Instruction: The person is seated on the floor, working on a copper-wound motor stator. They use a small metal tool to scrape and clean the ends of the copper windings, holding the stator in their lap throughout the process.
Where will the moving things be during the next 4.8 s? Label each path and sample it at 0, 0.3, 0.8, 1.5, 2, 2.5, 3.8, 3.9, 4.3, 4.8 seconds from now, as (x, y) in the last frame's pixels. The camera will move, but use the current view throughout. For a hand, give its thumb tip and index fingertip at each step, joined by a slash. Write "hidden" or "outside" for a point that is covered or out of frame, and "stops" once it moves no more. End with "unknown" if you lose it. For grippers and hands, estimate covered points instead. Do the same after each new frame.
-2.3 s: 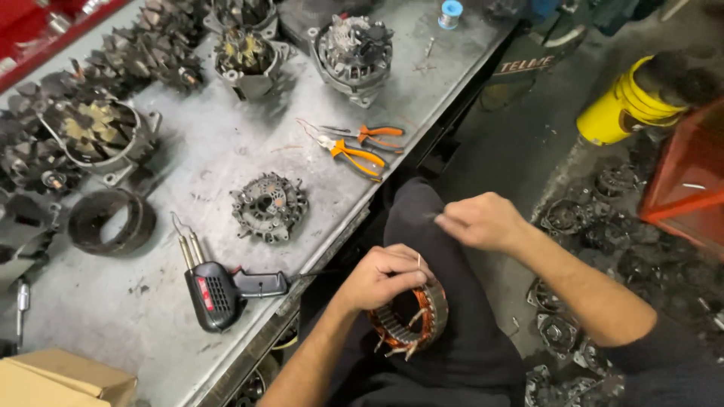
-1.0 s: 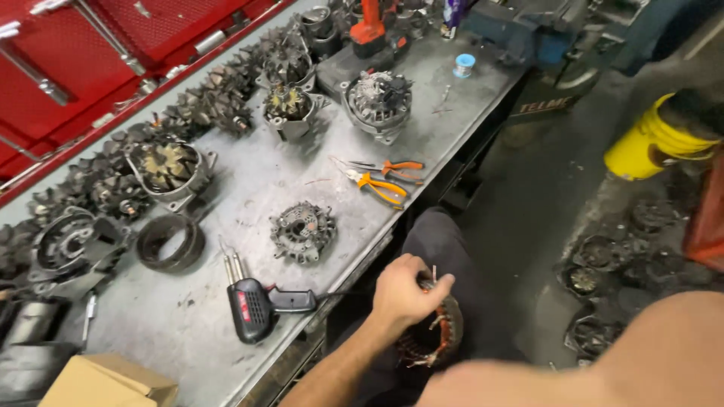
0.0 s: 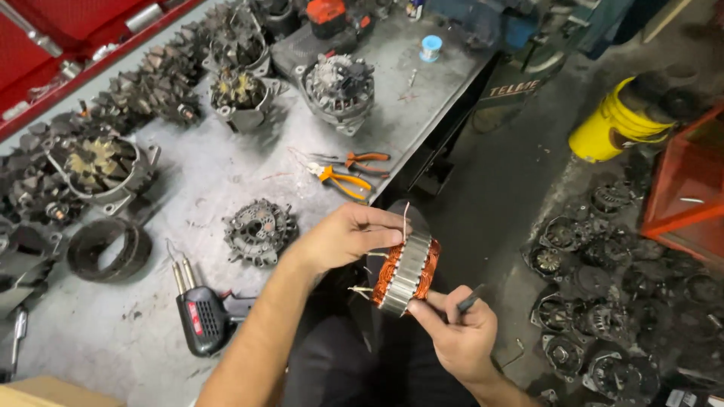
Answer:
copper-wound stator ring: (406, 274) (400, 262) (398, 265) (411, 279) (387, 272) (371, 269) (387, 276) (384, 274) (363, 287) (383, 295)
small metal scraper blade: (467, 301) (433, 311) (416, 195) (445, 208) (416, 202) (393, 190) (381, 222) (380, 225) (374, 190) hidden
left hand: (396, 239)/(408, 232) (389, 236)/(375, 242) (384, 240)/(391, 237) (421, 255)/(422, 248) (391, 241)/(401, 244) (372, 237)/(380, 240) (361, 228)/(368, 226) (364, 230)/(369, 226) (351, 240)/(357, 233) (376, 249)/(380, 244)
right hand: (416, 311)/(453, 328) (388, 315)/(420, 326) (425, 219)/(450, 221) (453, 227)/(484, 233) (427, 210)/(454, 218) (403, 198)/(428, 203) (395, 245)/(398, 237) (386, 225)/(395, 221) (378, 206)/(396, 203) (390, 230)/(412, 225)

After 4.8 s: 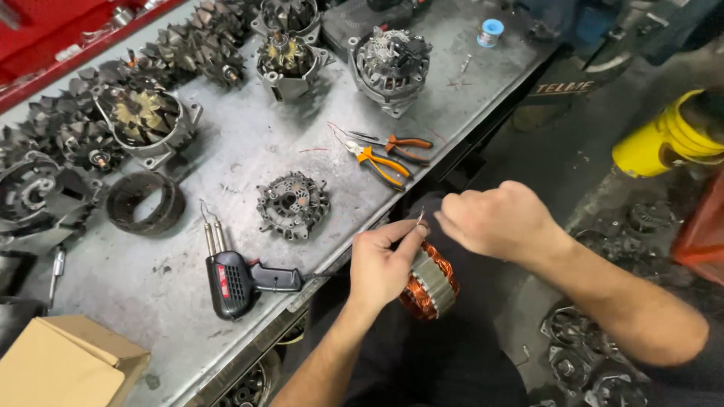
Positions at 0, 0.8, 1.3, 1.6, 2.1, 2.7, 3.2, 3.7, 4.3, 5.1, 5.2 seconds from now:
copper-wound stator ring: (425, 280) (419, 278) (400, 270) (397, 272) (398, 274) (444, 280) (425, 307) (428, 305) (448, 319) (426, 327) (424, 331)
small metal scraper blade: hidden hidden hidden (462, 174) (462, 207) (518, 265) (458, 224) (467, 226) (478, 229) (430, 259) (424, 249)
left hand: (424, 232)/(429, 228) (418, 232)/(423, 226) (406, 229)/(413, 223) (396, 226)/(394, 221) (386, 253)/(396, 226) (451, 234)/(451, 228) (441, 265)/(449, 266) (448, 271)/(452, 268) (457, 264)/(459, 265) (431, 285)/(438, 286) (431, 286)/(437, 289)
right hand: (441, 215)/(465, 214) (476, 199)/(487, 199) (443, 214)/(467, 215) (472, 177)/(495, 194) (472, 209)/(492, 229) (522, 261)/(513, 282) (458, 223)/(474, 224) (459, 231)/(478, 230) (492, 239)/(516, 241) (431, 256)/(437, 248) (429, 245)/(440, 239)

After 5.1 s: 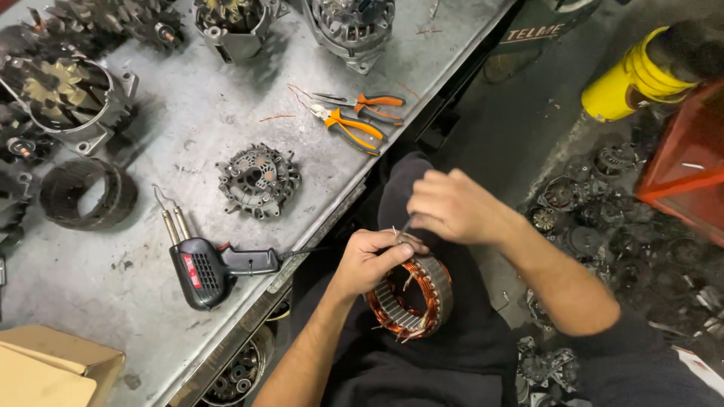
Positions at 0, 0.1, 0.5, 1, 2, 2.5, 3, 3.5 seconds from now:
copper-wound stator ring: (408, 294) (407, 298) (408, 293) (408, 298) (390, 305) (392, 318) (419, 357) (444, 345)
small metal scraper blade: (407, 224) (400, 214) (409, 231) (432, 197) (484, 300) (497, 324) (476, 296) (513, 287)
left hand: (410, 251)/(417, 252) (410, 253)/(417, 255) (414, 254)/(418, 256) (414, 270)/(418, 250) (378, 283)/(362, 266) (402, 261)/(396, 249) (423, 308)/(439, 294) (452, 292)/(450, 285)
right hand: (408, 221)/(413, 212) (405, 210)/(416, 202) (408, 233)/(423, 219) (440, 197)/(453, 202) (522, 252)/(515, 267) (493, 337)/(492, 334) (468, 302)/(476, 305) (498, 301)/(499, 302)

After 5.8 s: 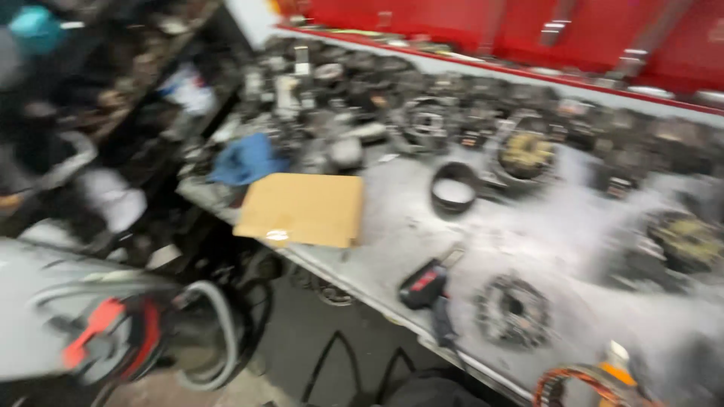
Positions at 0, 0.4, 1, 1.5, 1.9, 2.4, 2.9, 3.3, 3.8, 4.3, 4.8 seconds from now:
grey padded chair: hidden (263, 394) (381, 323) hidden hidden hidden hidden hidden hidden hidden hidden

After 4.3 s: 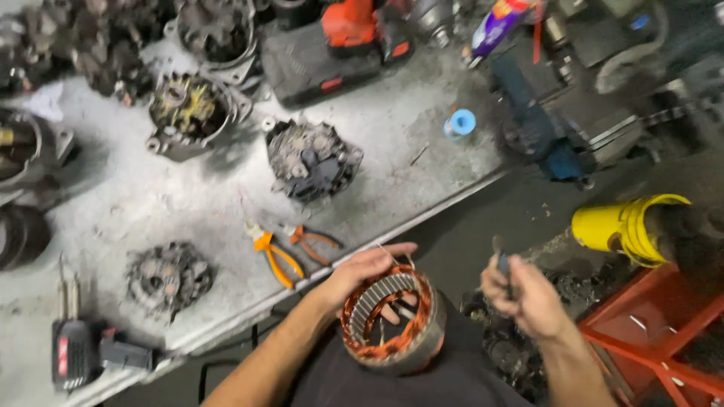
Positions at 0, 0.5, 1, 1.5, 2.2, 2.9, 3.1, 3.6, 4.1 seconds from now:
copper-wound stator ring: (393, 320) (390, 338) (383, 336) (388, 341) (392, 341) (391, 347) (389, 357) (390, 355) (383, 365)
small metal scraper blade: (502, 262) (422, 277) hidden hidden (420, 279) (428, 287) (430, 297) stops
left hand: (390, 256)/(413, 246) (384, 296)/(417, 272) (379, 298)/(413, 283) (384, 297)/(418, 289) (380, 327)/(380, 298) (389, 338)/(394, 343) (393, 350)/(407, 339) (403, 368)/(399, 357) (399, 345)/(412, 331)
right hand: (500, 260)/(496, 285) (432, 278)/(439, 273) (450, 278)/(459, 265) (468, 264)/(474, 265) (441, 339)/(416, 298) (428, 344)/(419, 307) (422, 357)/(416, 313) (424, 364)/(427, 320) (417, 383)/(426, 317)

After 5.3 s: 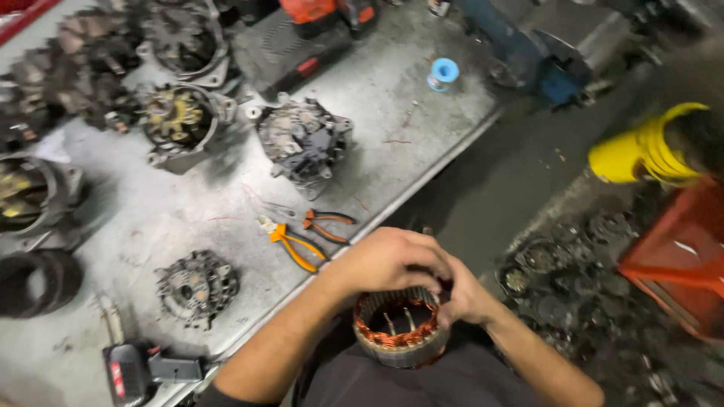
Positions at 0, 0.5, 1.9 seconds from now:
copper-wound stator ring: (400, 321) (412, 316) (150, 243)
small metal scraper blade: hidden (437, 248) (221, 249)
left hand: (436, 293)/(444, 276) (395, 282)/(372, 239) (158, 267)/(187, 264)
right hand: (452, 330)/(412, 255) (451, 313)/(435, 267) (311, 271)/(292, 236)

